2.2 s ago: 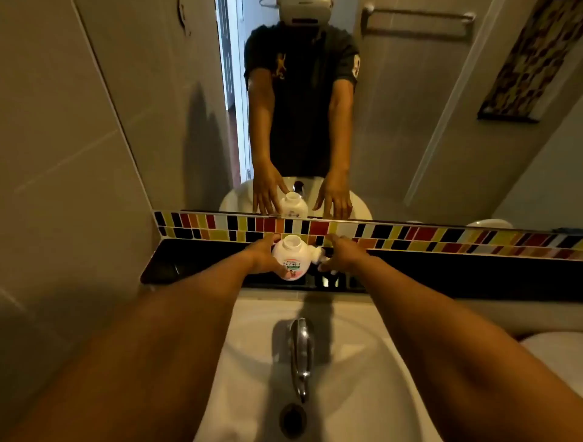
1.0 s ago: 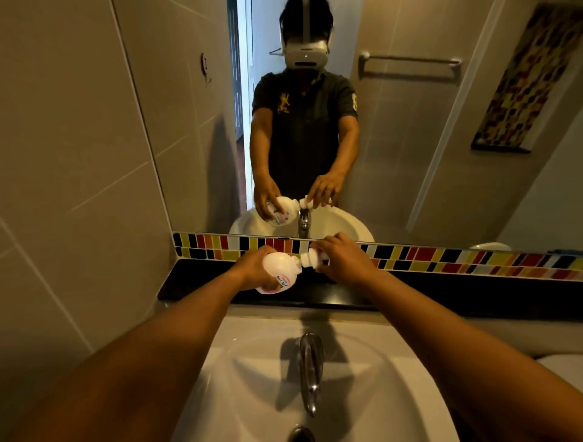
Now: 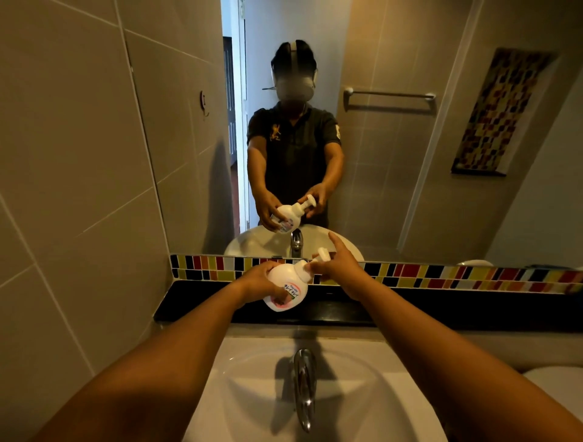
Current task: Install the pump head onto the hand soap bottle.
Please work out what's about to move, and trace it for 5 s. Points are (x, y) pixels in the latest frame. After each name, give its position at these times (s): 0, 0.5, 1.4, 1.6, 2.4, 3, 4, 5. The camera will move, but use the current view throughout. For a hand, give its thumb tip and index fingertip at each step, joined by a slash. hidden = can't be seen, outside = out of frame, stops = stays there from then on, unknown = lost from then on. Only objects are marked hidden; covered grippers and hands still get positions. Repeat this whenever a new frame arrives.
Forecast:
white hand soap bottle: (286, 286) (295, 281) (298, 275) (298, 275) (301, 274) (303, 275) (315, 282) (317, 280)
white pump head: (314, 262) (322, 252) (326, 246) (326, 245) (328, 243) (331, 246) (339, 241) (344, 246)
left hand: (288, 298)/(285, 272) (298, 291)/(294, 267) (302, 283)/(299, 262) (302, 283)/(298, 261) (304, 282)/(301, 260) (307, 284)/(303, 261) (314, 279)/(316, 274) (324, 285)/(317, 267)
right hand: (306, 267)/(326, 233) (307, 251)/(323, 242) (310, 253)/(312, 254) (316, 258)/(313, 252) (316, 255)/(315, 253) (315, 254)/(317, 256) (316, 246)/(318, 251) (320, 248)/(325, 254)

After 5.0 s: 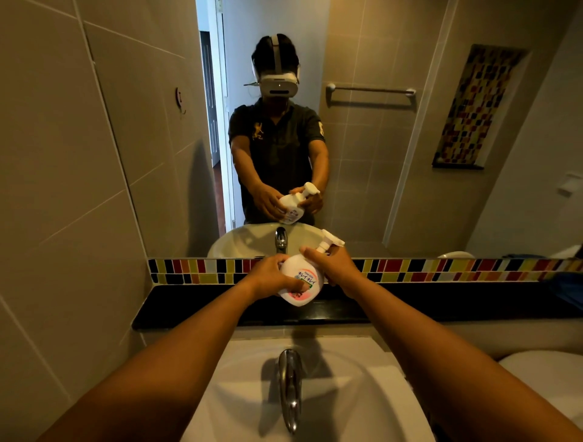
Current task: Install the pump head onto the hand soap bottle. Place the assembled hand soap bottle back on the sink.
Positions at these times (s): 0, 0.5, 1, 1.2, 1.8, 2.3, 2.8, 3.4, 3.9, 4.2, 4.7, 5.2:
white hand soap bottle: (300, 280) (291, 279) (289, 287) (289, 289) (290, 288) (290, 288) (290, 288) (290, 289) (289, 288) stops
white pump head: (325, 244) (299, 242) (294, 262) stops
left hand: (306, 285)/(299, 266) (293, 284)/(286, 268) (286, 298)/(283, 276) (287, 298)/(282, 278) (288, 297)/(282, 278) (288, 296)/(281, 278) (289, 296)/(281, 278) (287, 298)/(284, 279) (287, 297)/(283, 278) (287, 299)/(280, 274) (282, 300)/(276, 280) (281, 296)/(275, 279)
right hand: (302, 248)/(307, 253) (295, 291)/(298, 275) (294, 302)/(297, 281) (294, 301)/(296, 281) (289, 261)/(291, 247) (284, 261)/(292, 250) (282, 259)/(294, 250) (295, 261)/(291, 248) (291, 262)/(292, 251) (300, 260)/(301, 249) (297, 296)/(298, 276) (295, 292)/(297, 275)

